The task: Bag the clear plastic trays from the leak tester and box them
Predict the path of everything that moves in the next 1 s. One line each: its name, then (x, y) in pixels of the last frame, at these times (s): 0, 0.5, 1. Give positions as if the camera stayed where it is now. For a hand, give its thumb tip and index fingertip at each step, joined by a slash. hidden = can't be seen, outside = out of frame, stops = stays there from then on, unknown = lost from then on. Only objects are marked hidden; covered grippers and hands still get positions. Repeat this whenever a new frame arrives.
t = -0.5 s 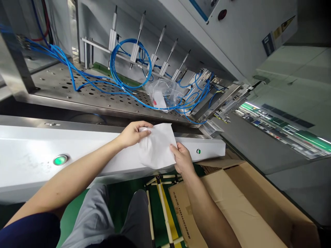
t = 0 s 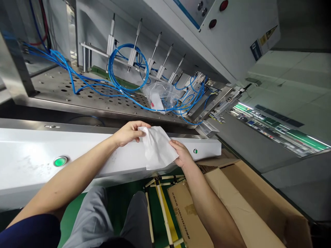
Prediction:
white translucent bag: (158, 147) (150, 134) (150, 134)
left hand: (147, 136)/(150, 128) (142, 124)/(141, 126) (142, 124)/(139, 127)
right hand: (168, 141)/(171, 143) (169, 142)/(170, 136) (162, 141)/(158, 140)

